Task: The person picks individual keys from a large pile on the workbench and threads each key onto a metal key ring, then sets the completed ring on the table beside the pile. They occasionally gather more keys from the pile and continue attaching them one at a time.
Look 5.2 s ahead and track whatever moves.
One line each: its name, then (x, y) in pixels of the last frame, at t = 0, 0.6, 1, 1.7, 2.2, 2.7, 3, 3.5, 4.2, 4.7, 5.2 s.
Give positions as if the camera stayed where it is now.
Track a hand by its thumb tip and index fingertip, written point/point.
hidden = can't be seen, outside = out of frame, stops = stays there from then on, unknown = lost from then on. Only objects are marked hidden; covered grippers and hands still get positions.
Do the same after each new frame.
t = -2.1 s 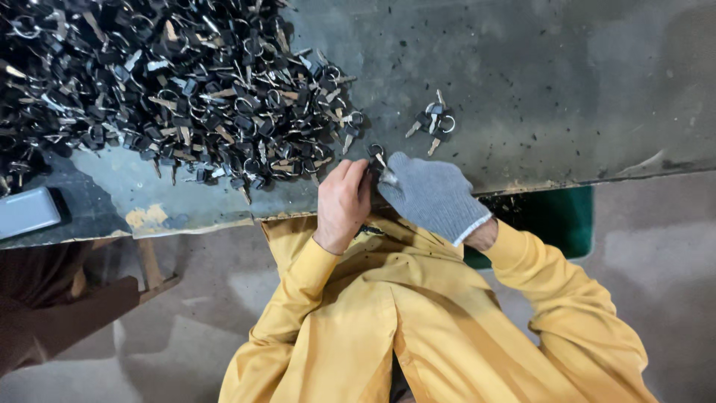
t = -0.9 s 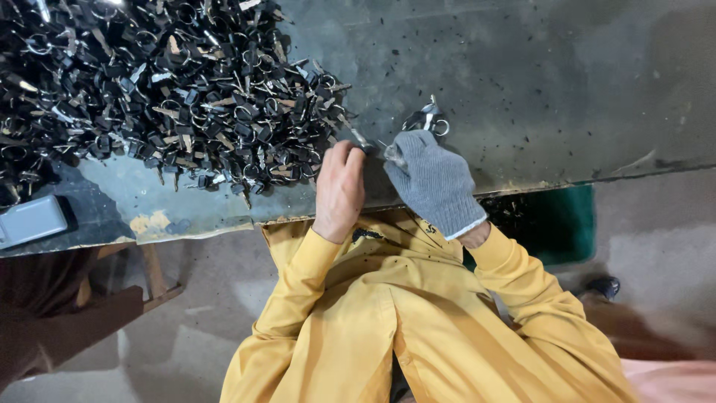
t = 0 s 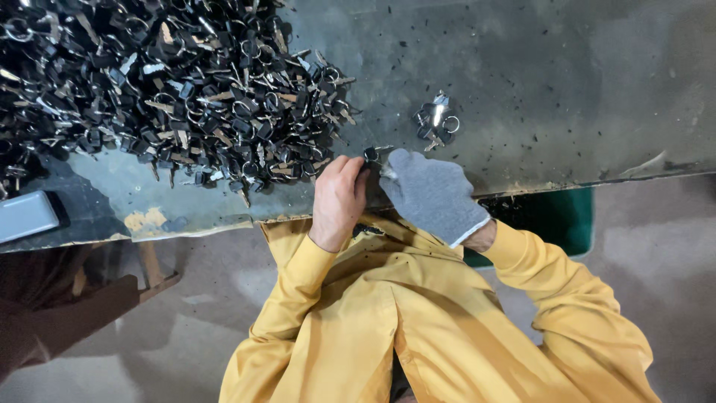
small knife with wrapped handle: (387, 171) (377, 168) (375, 178) (383, 166) (384, 167) (383, 164) (382, 172) (382, 174) (399, 151) (374, 169) (380, 175)
left hand: (364, 172)/(363, 161) (360, 179)/(363, 163) (362, 175)/(364, 159) (362, 172)/(363, 163) (361, 176)/(364, 165) (361, 168)/(363, 145) (358, 168)/(361, 146) (364, 173)/(365, 148) (367, 172)/(360, 166) stops
right hand: (383, 179)/(399, 168) (378, 171)/(391, 161) (375, 181)/(384, 171) (379, 169)/(392, 162) (378, 172)/(393, 164) (378, 171)/(395, 162) (375, 179)/(387, 164) (373, 183)/(387, 167) (392, 154)/(407, 147) (378, 176)/(388, 166) (375, 182)/(389, 169)

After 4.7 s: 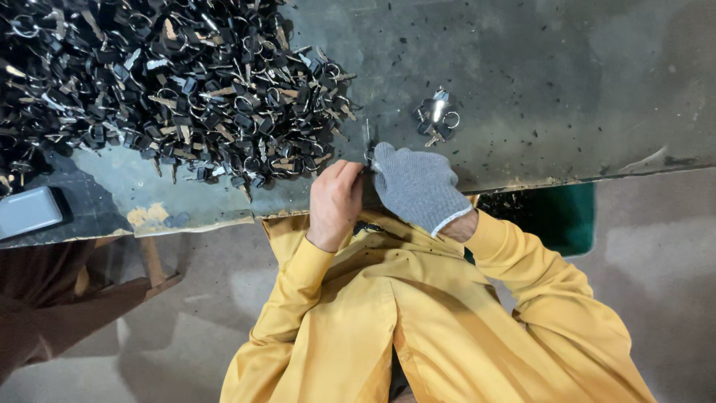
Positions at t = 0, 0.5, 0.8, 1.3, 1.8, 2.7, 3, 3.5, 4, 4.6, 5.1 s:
small knife with wrapped handle: (375, 167) (381, 172) (381, 174) (381, 176) (380, 179) (402, 156) (385, 175) (382, 171) (382, 170) (381, 169) (396, 159)
black-headed keys on ring: (368, 154) (370, 152) (372, 151) (370, 151) (371, 151) (423, 122) stops
left hand: (358, 178)/(360, 166) (360, 175)/(356, 164) (360, 179)/(360, 171) (361, 177)/(362, 162) (363, 174)/(362, 159) (365, 175)/(367, 155) (357, 170)/(350, 146) (362, 174)/(357, 164) (357, 179)/(362, 162) (359, 181)/(361, 167) (365, 170)/(367, 146)
right hand: (378, 173)/(389, 163) (376, 179)/(390, 166) (383, 180)/(391, 172) (378, 185)/(392, 176) (385, 181)/(398, 173) (395, 161)/(406, 148) (380, 184)/(397, 172) (375, 180)/(392, 168) (384, 175)/(391, 167) (380, 172)/(390, 161) (387, 170)/(403, 152)

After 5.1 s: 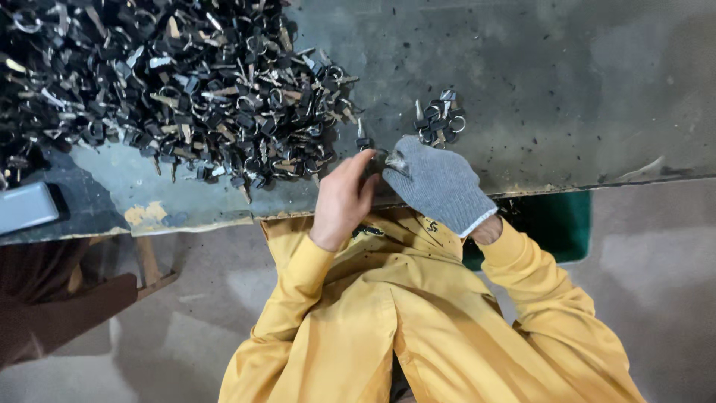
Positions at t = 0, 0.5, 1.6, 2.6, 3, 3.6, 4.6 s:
small knife with wrapped handle: (396, 162) (390, 168) (391, 159) (381, 166) (373, 163) (381, 163) (387, 162)
black-headed keys on ring: (368, 149) (378, 154) hidden (435, 123) stops
black-headed keys on ring: hidden hidden (307, 131) (372, 156) (369, 154) (374, 149) (371, 143)
left hand: (365, 173)/(368, 149) (370, 168)/(362, 163) (306, 159)/(311, 131) (358, 173)/(357, 160) (356, 176)/(361, 165) (357, 170)/(360, 157) (363, 165)/(361, 160)
right hand: (387, 173)/(403, 155) (382, 178)/(395, 164) (379, 169)/(391, 141) (377, 174)/(393, 161) (376, 168)/(388, 159) (378, 167)/(388, 149) (383, 169)/(401, 160)

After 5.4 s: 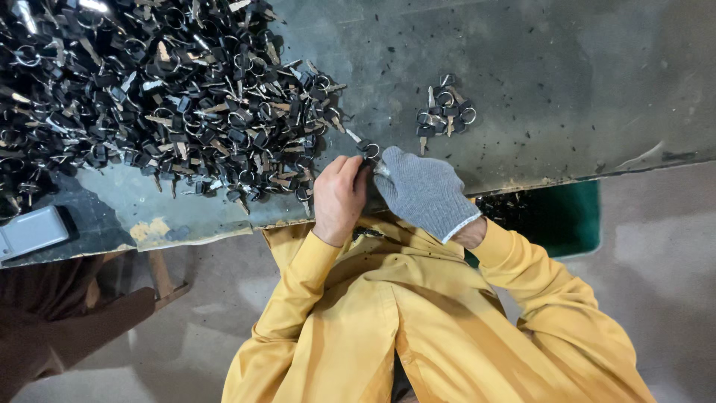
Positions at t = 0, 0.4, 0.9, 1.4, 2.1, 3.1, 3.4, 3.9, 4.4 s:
small knife with wrapped handle: (381, 169) (385, 169) (390, 168) (387, 170) (383, 172) (383, 183) (396, 181) (416, 162) (423, 152)
black-headed keys on ring: (369, 151) (369, 156) (373, 157) (369, 155) (365, 148) (367, 169) (377, 177) (390, 161) (436, 111)
left hand: (366, 170)/(361, 159) (359, 176)/(361, 161) (366, 177)/(364, 166) (359, 185)/(363, 173) (360, 178)/(365, 151) (367, 184)/(366, 157) (371, 187)/(376, 170) (340, 211)/(346, 186) (354, 176)/(353, 165)
right hand: (379, 175)/(393, 167) (391, 174)/(399, 170) (387, 177)/(403, 166) (380, 176)/(389, 168) (379, 180)/(395, 168) (375, 194)/(385, 176) (373, 189)/(389, 170) (401, 166)/(414, 147) (406, 159)/(418, 135)

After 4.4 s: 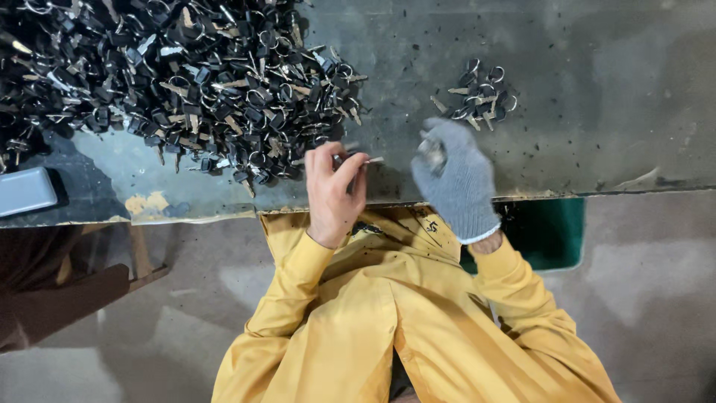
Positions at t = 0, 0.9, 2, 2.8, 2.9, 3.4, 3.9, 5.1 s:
small knife with wrapped handle: (432, 153) (386, 182) (383, 175) (389, 171) (402, 160) (390, 171) (379, 168) (390, 167)
black-headed keys on ring: (354, 161) (369, 156) (375, 158) (372, 164) (371, 152) (369, 153) (368, 156) (384, 143)
left hand: (360, 171)/(361, 159) (358, 174)/(358, 163) (361, 180)/(364, 168) (367, 181)/(367, 156) (362, 182)/(368, 161) (371, 173)/(362, 165) (360, 178)/(362, 167) (334, 166)/(349, 138)
right hand: (414, 159)/(430, 135) (381, 190)/(397, 182) (380, 179)/(393, 172) (377, 182)/(389, 164) (383, 176)/(395, 152) (384, 176)/(398, 164) (379, 176)/(391, 165) (381, 179)/(390, 154)

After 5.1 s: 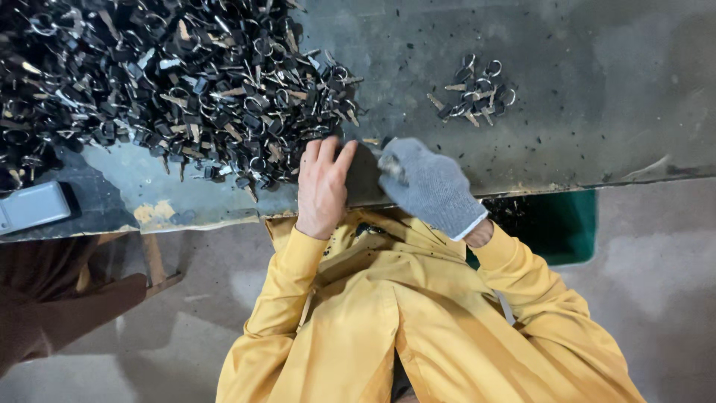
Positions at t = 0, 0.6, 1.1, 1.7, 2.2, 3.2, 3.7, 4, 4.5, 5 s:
small knife with wrapped handle: (392, 167) (412, 158) (398, 159) (384, 168) (384, 163) (388, 169) (386, 170) (384, 171) (386, 171) (389, 166)
black-headed keys on ring: (384, 143) (438, 120) stops
black-headed keys on ring: hidden (371, 176) (379, 168) (378, 155) (373, 153) (378, 151) (380, 152) (378, 155) (379, 157) (380, 148)
left hand: (336, 168)/(349, 140) (375, 185)/(361, 162) (359, 189)/(374, 153) (361, 178)/(362, 161) (363, 173)/(354, 145) (369, 167)/(364, 160) (366, 175)/(367, 164) (366, 169)/(362, 164) (366, 179)/(368, 169) (366, 172)/(367, 147)
right hand: (382, 179)/(390, 154) (396, 171)/(403, 136) (384, 178)/(393, 147) (380, 175)/(395, 163) (379, 170)/(396, 157) (383, 178)/(397, 167) (387, 180)/(396, 169) (382, 177)/(398, 171) (384, 175)/(393, 163) (384, 172)/(398, 161)

